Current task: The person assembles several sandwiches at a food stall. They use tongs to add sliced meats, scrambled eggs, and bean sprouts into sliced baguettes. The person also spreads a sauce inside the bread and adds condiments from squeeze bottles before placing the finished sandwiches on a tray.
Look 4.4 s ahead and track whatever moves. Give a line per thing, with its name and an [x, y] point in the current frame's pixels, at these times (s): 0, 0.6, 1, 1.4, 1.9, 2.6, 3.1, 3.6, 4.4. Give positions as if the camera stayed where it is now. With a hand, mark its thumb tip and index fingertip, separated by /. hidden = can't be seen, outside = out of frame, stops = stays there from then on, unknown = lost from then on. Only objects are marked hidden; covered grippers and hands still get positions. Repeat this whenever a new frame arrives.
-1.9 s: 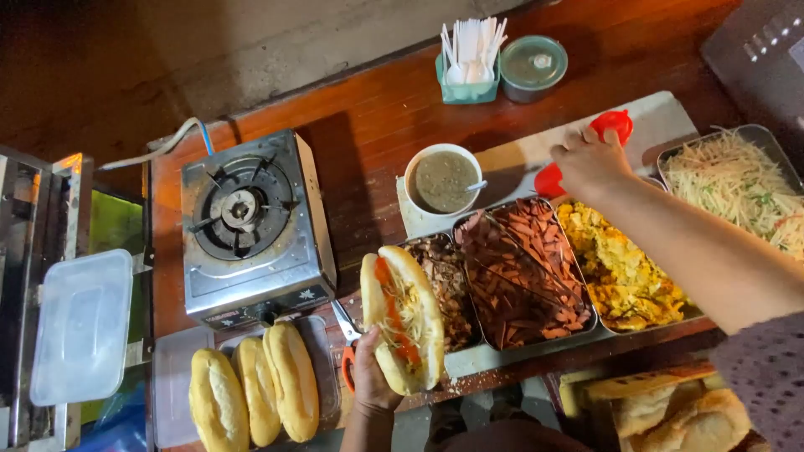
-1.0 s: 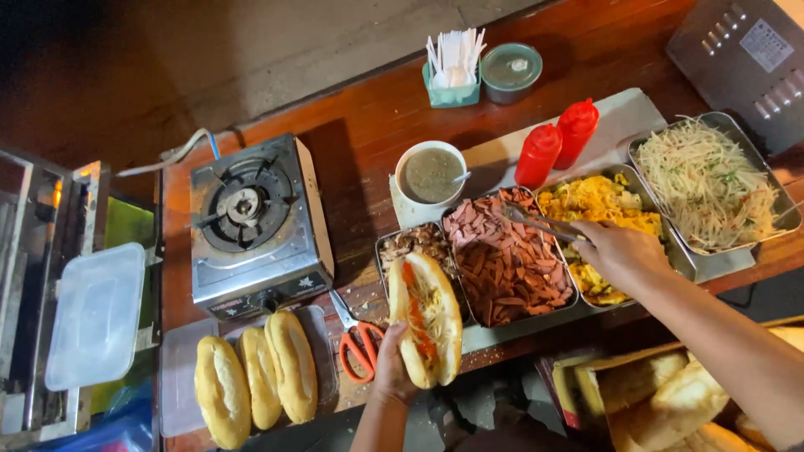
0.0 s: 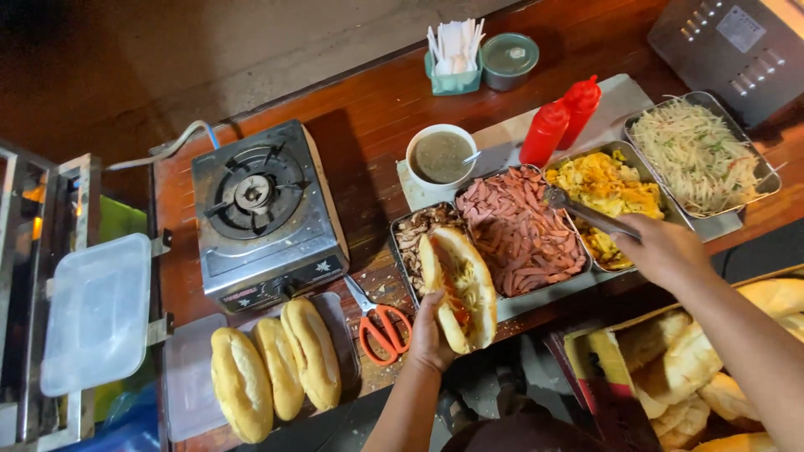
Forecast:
baguette with sauce, sprouts and meat: [459, 289] [464, 286] [464, 286] [469, 277] [430, 283] [418, 298] [416, 298] [399, 299] [382, 343]
metal tongs: [594, 217] [591, 220] [578, 229] [539, 262] [534, 302] [485, 285] [482, 285] [489, 308] [507, 271]
left hand: [444, 291]/[459, 285] [449, 290]/[462, 286] [450, 288]/[463, 284] [452, 284]/[469, 273] [412, 294]/[431, 277] [409, 316]/[419, 305] [402, 319]/[418, 291] [387, 316]/[400, 305] [363, 354]/[376, 329]
right hand: [616, 234]/[618, 218] [615, 244]/[616, 227] [609, 251]/[603, 234] [577, 289]/[564, 266] [579, 325]/[562, 296] [520, 318]/[512, 283] [521, 316]/[508, 284] [534, 337]/[512, 306] [532, 289]/[529, 266]

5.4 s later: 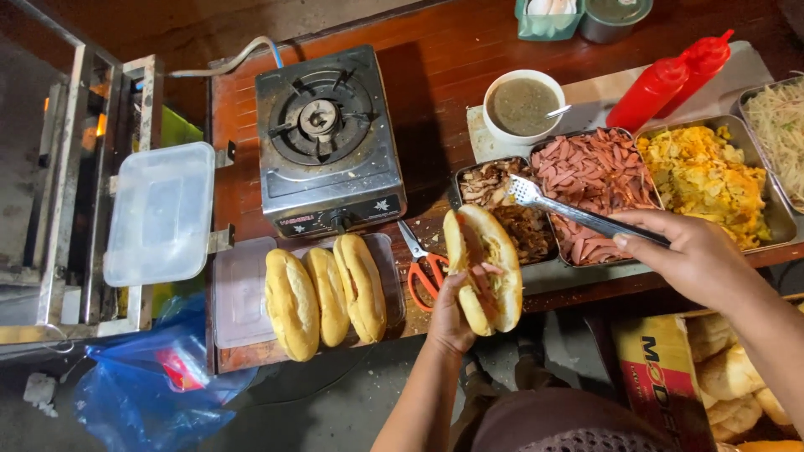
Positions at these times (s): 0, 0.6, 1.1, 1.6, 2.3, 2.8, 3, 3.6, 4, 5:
baguette with sauce, sprouts and meat: [484, 270] [479, 271] [479, 273] [473, 267] [447, 276] [456, 258] [455, 259] [444, 279] [446, 270] [446, 279]
metal tongs: [587, 217] [533, 246] [540, 248] [553, 258] [560, 219] [551, 259] [550, 250] [564, 226] [576, 224] [629, 201]
left hand: [467, 274]/[480, 272] [464, 280]/[493, 276] [464, 285]/[483, 283] [458, 280]/[473, 276] [435, 284]/[448, 282] [441, 267]/[450, 251] [438, 269]/[449, 265] [430, 285]/[443, 285] [431, 276]/[446, 277] [413, 271]/[451, 249]
right hand: [621, 239]/[616, 215] [571, 273]/[565, 237] [580, 272]/[571, 235] [603, 279]/[578, 264] [588, 237]/[574, 216] [605, 280]/[578, 264] [599, 272]/[577, 254] [596, 250]/[588, 229] [615, 244]/[604, 223] [635, 230]/[664, 210]

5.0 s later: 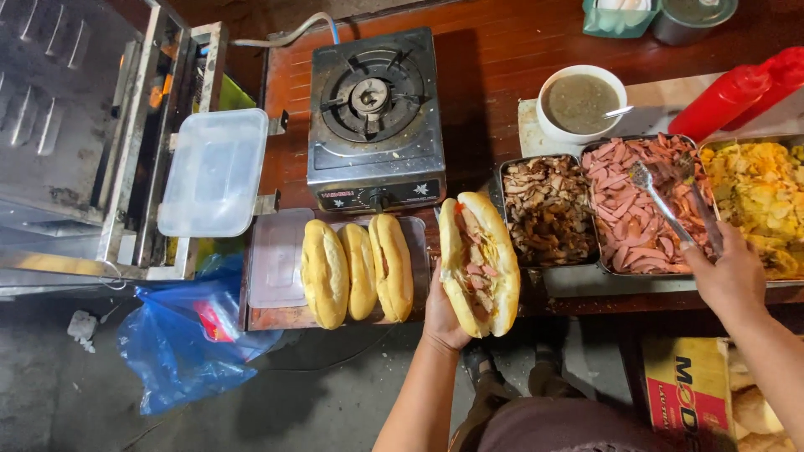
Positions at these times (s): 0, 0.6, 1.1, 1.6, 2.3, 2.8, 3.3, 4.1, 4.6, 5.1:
baguette with sauce, sprouts and meat: [480, 264] [469, 271] [441, 284] [458, 276] [487, 265] [505, 251] [537, 251] [372, 249] [358, 252] hidden
metal tongs: [681, 211] [674, 219] [674, 219] [667, 205] [635, 220] [599, 258] [611, 199] [625, 201] [676, 191] [681, 192]
left hand: [448, 251]/[488, 235] [432, 267]/[471, 256] [429, 297]/[442, 292] [446, 279]/[458, 267] [475, 268]/[493, 267] [483, 249]/[501, 241] [496, 224]/[551, 226] [381, 263]/[347, 246] [418, 250]/[407, 222] [533, 234]/[535, 221]
right hand: [683, 242]/[719, 226] [497, 283]/[484, 269] [521, 278]/[519, 246] [660, 252]/[699, 224] [659, 251]/[658, 227] [646, 296]/[626, 262] [633, 236]/[618, 228] [633, 248]/[647, 230] [664, 225]/[706, 200] outside

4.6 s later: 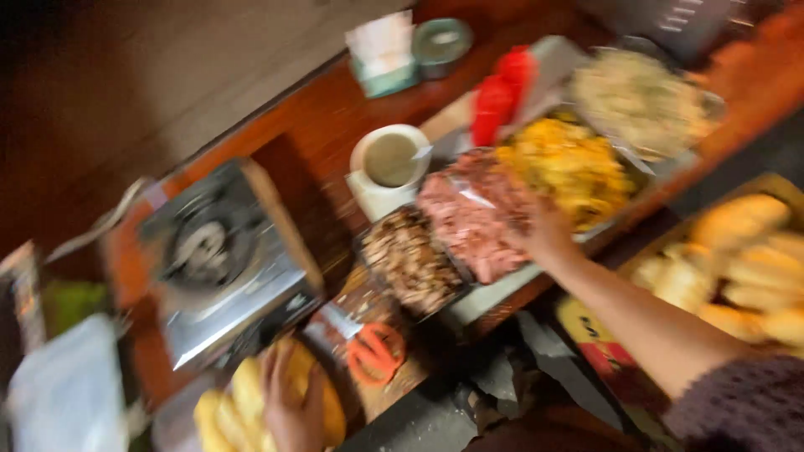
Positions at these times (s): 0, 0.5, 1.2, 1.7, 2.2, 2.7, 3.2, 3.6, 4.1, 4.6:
baguette with sauce, sprouts and meat: [258, 402] hidden hidden [273, 409] stops
split baguette roll: hidden [677, 294] [782, 227] [482, 242] [433, 240] [423, 264] [450, 265] [452, 261] [438, 278] [446, 298]
left hand: [312, 366]/[285, 349] [399, 299]/[397, 285] [553, 295]/[551, 277] [506, 247]/[490, 215] [449, 245]/[393, 216] [411, 255]/[384, 235] [432, 300]/[407, 254] [444, 282]/[419, 242] [412, 277]/[389, 234] [431, 283]/[429, 260]
right hand: [502, 227]/[519, 192] [680, 285]/[704, 266] outside [550, 285]/[556, 261] [459, 270]/[454, 204] [449, 294]/[424, 235] [472, 278]/[452, 223] [455, 263]/[454, 234] [469, 291]/[446, 244] [450, 285]/[395, 242]

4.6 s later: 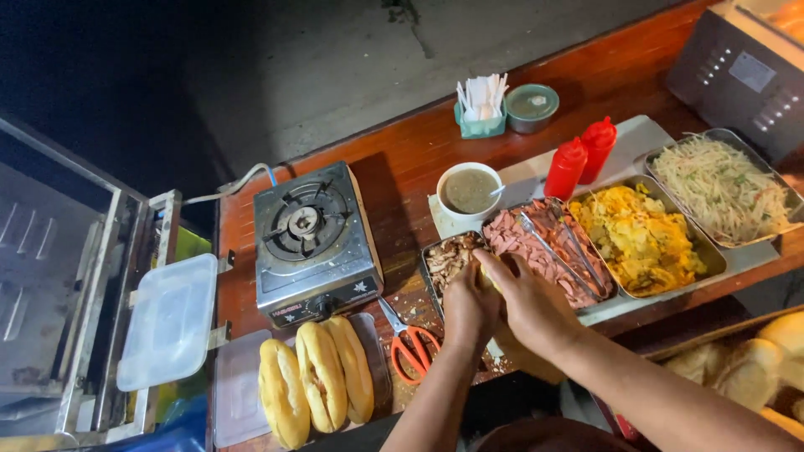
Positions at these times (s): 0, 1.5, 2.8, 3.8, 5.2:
split baguette roll: [505, 308] [526, 315] [462, 253] [452, 245] [472, 255]
metal spoon: [496, 191] [496, 191] [496, 191] [503, 176] [493, 189]
left hand: [493, 291]/[496, 272] [493, 288]/[485, 281] [436, 265]/[456, 250] [426, 253]/[448, 239] [442, 262]/[464, 254]
right hand: [511, 297]/[472, 246] [527, 292]/[533, 277] [459, 226]/[469, 219] [524, 164]/[521, 166] [518, 184]/[517, 187]

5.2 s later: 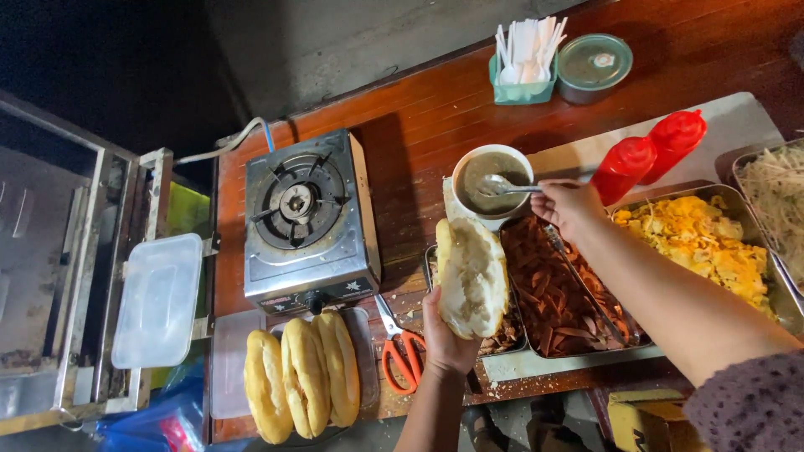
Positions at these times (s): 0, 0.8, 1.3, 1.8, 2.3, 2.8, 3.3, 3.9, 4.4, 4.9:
split baguette roll: [472, 277] [485, 323] [491, 333] [517, 330] [561, 310] [554, 289] [513, 277] [505, 306] [536, 300] [486, 303]
metal tongs: [587, 286] [609, 276] [665, 278] [689, 303] [715, 319] [632, 331] [593, 375] [690, 296] [707, 323] [644, 316]
left hand: [434, 285]/[464, 273] [453, 329]/[474, 321] [458, 338]/[479, 326] [486, 334]/[504, 325] [533, 313]/[550, 309] [527, 317]/[534, 269] [485, 296]/[502, 280] [481, 319]/[493, 300] [506, 318]/[526, 290] [460, 327]/[476, 300]
right hand: [544, 184]/[543, 185] [618, 318]/[640, 283] [683, 312]/[679, 296] [702, 334]/[715, 306] [769, 368]/[756, 342] [664, 366]/[656, 326] [637, 410]/[617, 368] [705, 323]/[711, 300] [764, 368]/[738, 334] [685, 343]/[682, 304]

